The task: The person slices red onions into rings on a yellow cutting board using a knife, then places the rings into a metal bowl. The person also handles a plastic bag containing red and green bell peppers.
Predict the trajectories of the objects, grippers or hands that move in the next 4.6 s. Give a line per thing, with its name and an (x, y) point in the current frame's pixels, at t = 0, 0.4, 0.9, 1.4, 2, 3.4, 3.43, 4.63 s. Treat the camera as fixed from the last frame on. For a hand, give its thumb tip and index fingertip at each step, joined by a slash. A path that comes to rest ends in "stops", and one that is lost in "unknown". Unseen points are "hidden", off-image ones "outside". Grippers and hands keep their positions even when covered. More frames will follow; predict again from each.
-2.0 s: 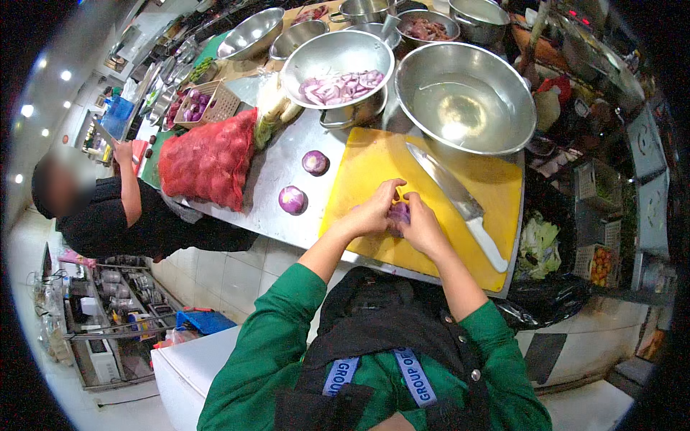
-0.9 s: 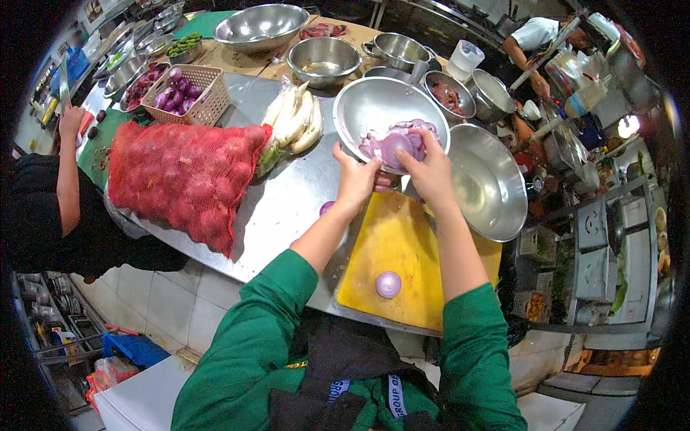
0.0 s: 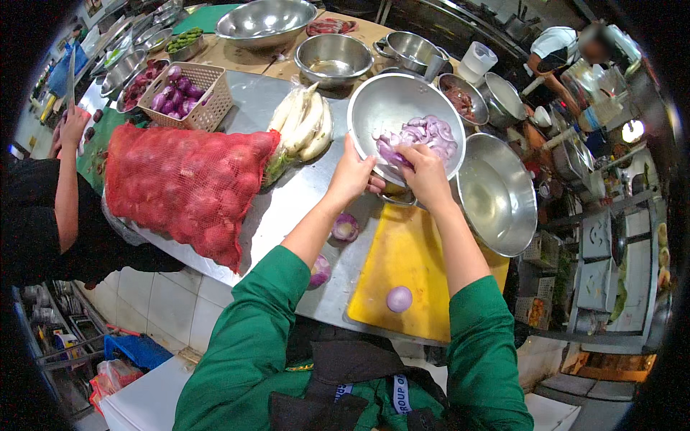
metal strainer bowl with handle: (406, 127) (403, 124) (405, 127) (403, 128) (397, 125) (406, 139) (404, 138) (401, 145)
stack of red onion slices: (392, 154) (419, 134) (489, 157) (460, 172) hidden (456, 157) (456, 156) (397, 166)
left hand: (375, 157)/(361, 136) (353, 135)/(329, 113) (377, 179)/(388, 175) (347, 122)/(344, 97) (416, 175)/(415, 168) (367, 163)/(368, 161) (367, 162)/(368, 160) (372, 143)/(390, 149)
right hand: (402, 164)/(396, 146) (417, 143)/(425, 124) (485, 162)/(494, 145) (462, 179)/(460, 162) (457, 143)/(454, 130) (461, 162)/(450, 154) (460, 163)/(450, 154) (477, 240)/(474, 232)

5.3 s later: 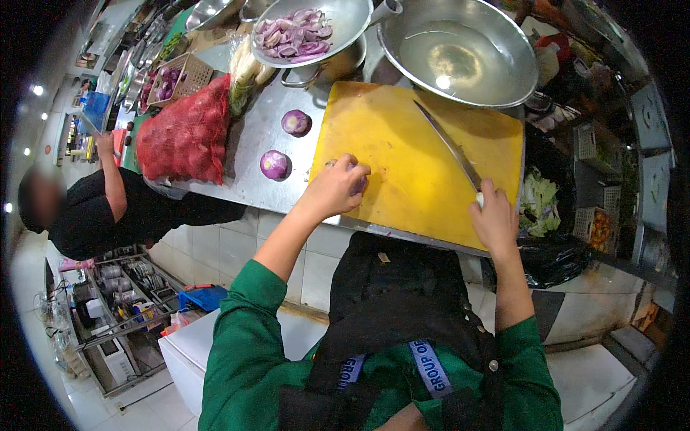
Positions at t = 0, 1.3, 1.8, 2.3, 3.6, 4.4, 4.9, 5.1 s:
white-handled kitchen knife: (461, 164) (412, 213) (402, 193) (380, 155) (398, 179) (384, 157) (380, 149) (378, 149)
red onion piece: (357, 184) (373, 156) (372, 153) (367, 148) (372, 146) (365, 136) stops
left hand: (360, 193)/(369, 170) (378, 164)/(373, 148) (375, 161)/(370, 143) (374, 156)/(367, 140) (374, 149)/(367, 138) (370, 146)/(360, 125) stops
right hand: (473, 202)/(485, 190) (433, 255)/(437, 251) (425, 232)/(425, 225) (399, 192)/(400, 187) (412, 217)/(421, 215) (403, 191)/(404, 186) (397, 182)/(399, 175) (394, 178)/(396, 172)

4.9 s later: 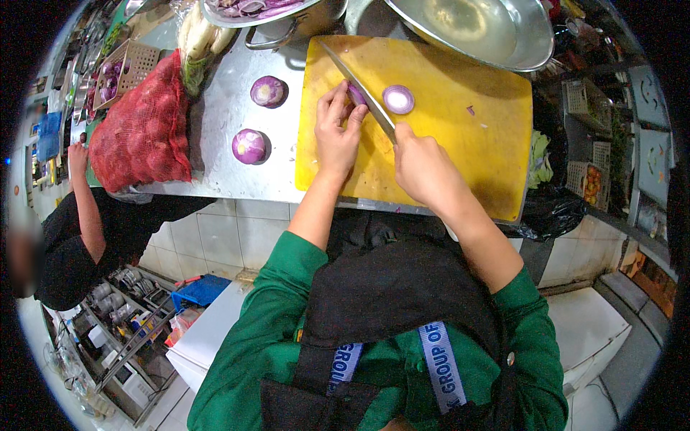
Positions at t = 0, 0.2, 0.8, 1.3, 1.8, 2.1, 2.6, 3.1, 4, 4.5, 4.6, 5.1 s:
white-handled kitchen knife: (379, 114) (378, 115) (361, 99) (457, 161) (405, 146) (362, 86) (439, 176) (503, 169) (404, 183) (403, 204) (400, 201) (372, 149)
red onion piece: (356, 96) (355, 96) (357, 101) (376, 88) (357, 67) outside outside hidden hidden hidden hidden hidden
peeled red onion: (267, 92) (267, 92) (267, 92) (267, 92) (267, 92) (267, 92) (275, 89) (282, 93) (360, 138) stops
left hand: (363, 107)/(349, 83) (362, 106)/(346, 83) (364, 111)/(346, 88) (399, 107)/(374, 69) (381, 67)/(362, 49) outside (278, 89)/(273, 78) (273, 77)/(286, 66) (346, 119)/(346, 121) (341, 122)/(342, 126) stops
right hand: (406, 153)/(405, 143) (402, 149)/(401, 140) (382, 139)/(385, 131) (453, 176)/(449, 165) (406, 170)/(403, 157) (362, 109)/(363, 96) (439, 198)/(441, 188) (490, 203)/(492, 197) (419, 221)/(429, 218) (427, 249)/(432, 245) (426, 246)/(430, 242) (395, 184)/(398, 181)

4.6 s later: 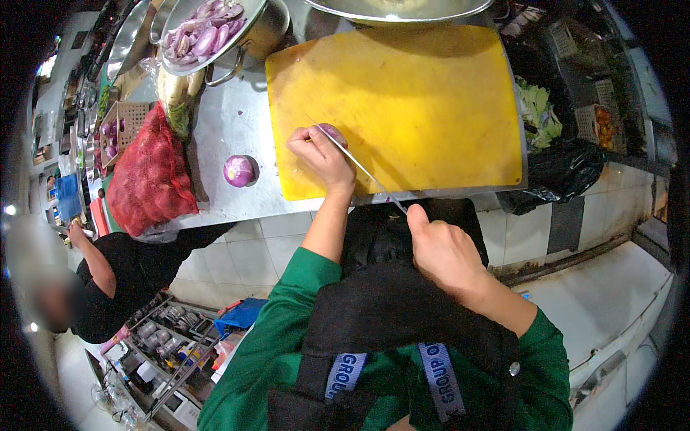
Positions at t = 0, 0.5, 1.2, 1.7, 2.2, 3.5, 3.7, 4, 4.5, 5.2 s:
white-handled kitchen knife: (383, 190) (344, 145) (368, 170) (356, 160) (340, 134) (337, 148) (335, 141) (363, 139) (441, 105) (447, 111)
peeled red onion: (329, 138) (328, 137) (329, 139) (330, 140) (328, 140) (329, 140) (324, 139) (324, 151) stops
left hand: (313, 128)/(314, 132) (312, 131)/(312, 134) (308, 132)/(310, 135) (310, 133)/(311, 135) (307, 135)/(309, 136) (308, 135)/(311, 137) (304, 140)/(303, 143) (313, 140)/(304, 133) (363, 134)/(353, 74) (353, 130)/(368, 108)
right hand: (420, 231)/(424, 227) (376, 174)/(379, 171) (416, 213)/(418, 207) (398, 197)/(401, 194) (373, 165)/(373, 157) (373, 176)/(373, 168) (369, 165)/(368, 156) (378, 158)/(382, 156) (460, 146)/(468, 133) (514, 173)/(520, 165)

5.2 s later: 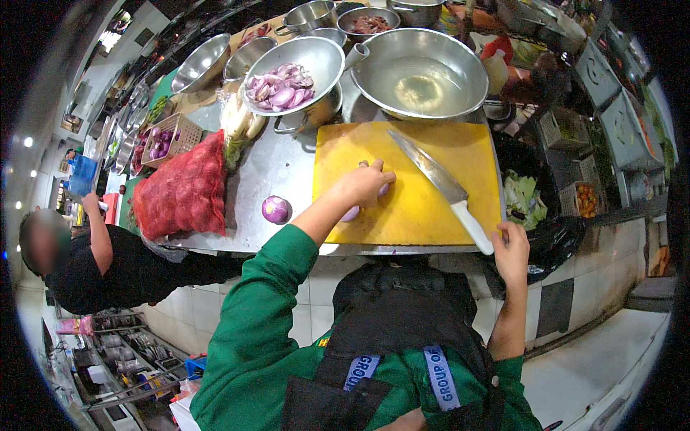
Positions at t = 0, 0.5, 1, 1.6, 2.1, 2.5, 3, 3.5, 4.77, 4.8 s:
white-handled kitchen knife: (444, 187) (444, 187) (444, 187) (444, 187) (445, 184) (437, 212) (405, 225) (415, 237) (383, 199) (383, 198)
peeled red onion: (349, 212) (349, 212) (349, 212) (349, 212) (351, 216) (373, 191) stops
stack of red onion slices: (381, 186) (378, 169) (281, 83) (309, 89) stops
left hand: (373, 198)/(386, 183) (379, 180)/(383, 163) (285, 86)/(279, 73) (309, 80)/(296, 75) (346, 226)/(365, 203) (383, 203)/(374, 174) (376, 199)/(365, 180) (376, 198)/(366, 183) stops
right hand: (496, 235)/(501, 228) (499, 252)/(504, 248) (503, 277)/(507, 275) (501, 268)/(505, 267) (463, 224)/(470, 206) (446, 237)/(454, 223) (426, 260)/(429, 252) (436, 269)/(444, 268) (410, 228)/(408, 225) (409, 226)/(407, 223)

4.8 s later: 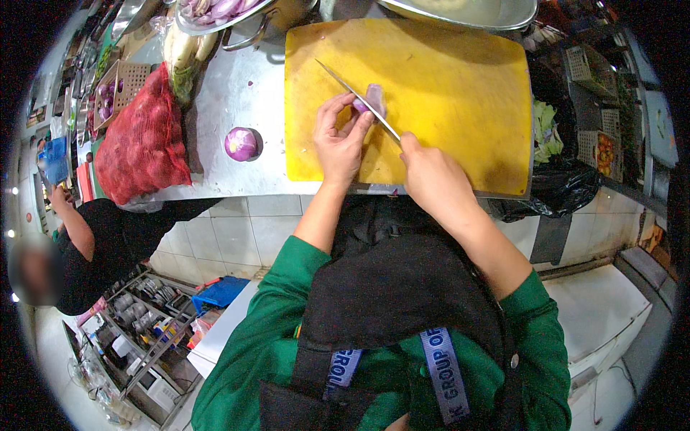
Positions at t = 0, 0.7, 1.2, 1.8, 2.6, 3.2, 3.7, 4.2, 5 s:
white-handled kitchen knife: (383, 123) (384, 114) (459, 162) (411, 143) (465, 152) (463, 177) (459, 172) (462, 171) (442, 161)
metal strainer bowl with handle: (224, 11) (224, 11) (224, 11) (224, 11) (224, 11) outside outside outside outside
peeled red onion: (361, 105) (339, 103) (369, 90) (352, 72) outside hidden hidden hidden hidden
peeled red onion: (241, 143) (241, 143) (241, 143) (241, 143) (241, 143) (241, 143) (241, 143) (241, 143) (336, 117)
left hand: (370, 113)/(355, 95) (350, 108)/(325, 85) (390, 120)/(382, 73) (376, 78)/(343, 49) outside outside outside (241, 70)/(240, 61) (322, 95)/(329, 91)
right hand: (417, 161)/(414, 155) (397, 137)/(400, 128) (461, 184)/(457, 176) (405, 168)/(404, 155) (457, 188)/(459, 181) (455, 207)/(458, 204) (450, 205)/(454, 202) (455, 206)/(459, 202) (445, 198)/(453, 196)

